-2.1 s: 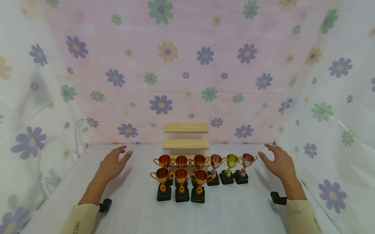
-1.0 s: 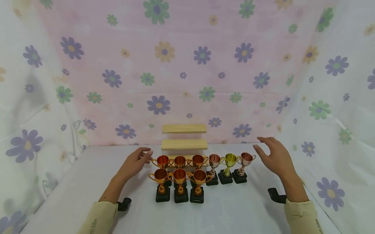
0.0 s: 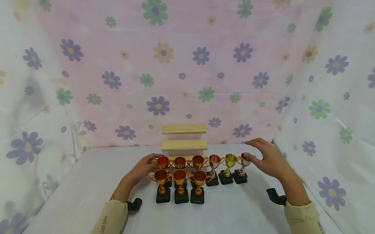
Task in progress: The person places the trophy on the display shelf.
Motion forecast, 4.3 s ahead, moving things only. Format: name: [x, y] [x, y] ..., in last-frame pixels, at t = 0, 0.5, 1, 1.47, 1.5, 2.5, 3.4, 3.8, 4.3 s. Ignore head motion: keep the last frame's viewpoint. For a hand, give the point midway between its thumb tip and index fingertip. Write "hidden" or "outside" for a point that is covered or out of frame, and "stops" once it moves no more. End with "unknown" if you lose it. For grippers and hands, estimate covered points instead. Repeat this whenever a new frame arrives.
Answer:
rose-gold trophy with black base: [243, 168] [243, 168] [244, 168] [244, 168] [243, 168] [248, 160] [247, 152] [245, 146] [242, 139]
right hand: [241, 149] [239, 156] [239, 158] [239, 159] [239, 159] [245, 151] [244, 144] [241, 138] [237, 130]

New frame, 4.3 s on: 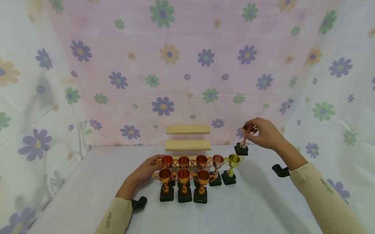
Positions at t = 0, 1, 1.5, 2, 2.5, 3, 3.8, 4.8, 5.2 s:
rose-gold trophy with black base: [245, 140] [231, 124] [220, 118] [210, 115] [197, 114] [187, 113] [177, 112] [174, 115] [173, 115]
right hand: [241, 131] [226, 115] [216, 109] [206, 104] [192, 103] [182, 102] [173, 102] [168, 104] [168, 105]

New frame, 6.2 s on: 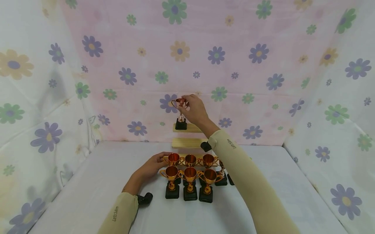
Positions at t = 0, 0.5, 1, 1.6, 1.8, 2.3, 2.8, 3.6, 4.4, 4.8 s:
right hand: [176, 103] [182, 100] [192, 97] [206, 104] [211, 107] [223, 119] [232, 131] [233, 141] [232, 151] [234, 158]

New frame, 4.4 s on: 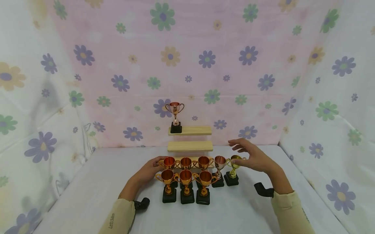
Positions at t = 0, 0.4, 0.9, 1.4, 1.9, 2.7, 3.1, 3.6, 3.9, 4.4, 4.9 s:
yellow-gold trophy with black base: [234, 170] [234, 170] [234, 170] [234, 171] [237, 165] [237, 154] [238, 148] [235, 146] [231, 142] [225, 136] [218, 128]
right hand: [226, 152] [228, 159] [230, 162] [231, 162] [233, 156] [235, 144] [236, 137] [234, 135] [230, 131] [223, 124] [215, 116]

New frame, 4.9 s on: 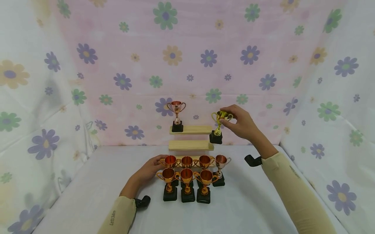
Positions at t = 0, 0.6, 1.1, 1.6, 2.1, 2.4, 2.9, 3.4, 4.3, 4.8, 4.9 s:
yellow-gold trophy with black base: [219, 127] [210, 121] [203, 118] [198, 117] [195, 116] [193, 116] stops
right hand: [216, 116] [206, 110] [199, 106] [195, 105] [191, 104] [189, 104] [186, 104] [185, 104] [187, 104] [192, 104] [193, 104]

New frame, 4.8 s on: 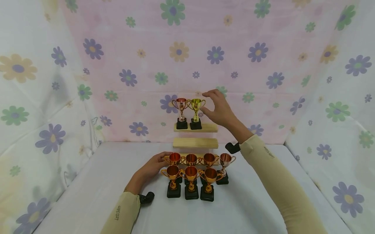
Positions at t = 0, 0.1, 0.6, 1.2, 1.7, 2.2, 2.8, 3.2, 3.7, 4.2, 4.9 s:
rose-gold trophy with black base: [224, 168] [224, 168] [224, 168] [224, 168] [224, 168] [224, 168] [224, 168] [224, 168] [224, 168] [226, 166] [227, 159]
right hand: [198, 102] [199, 102] [207, 108] [223, 123] [223, 139] [222, 148] [217, 157] [218, 159] [219, 160] [221, 156] [223, 148]

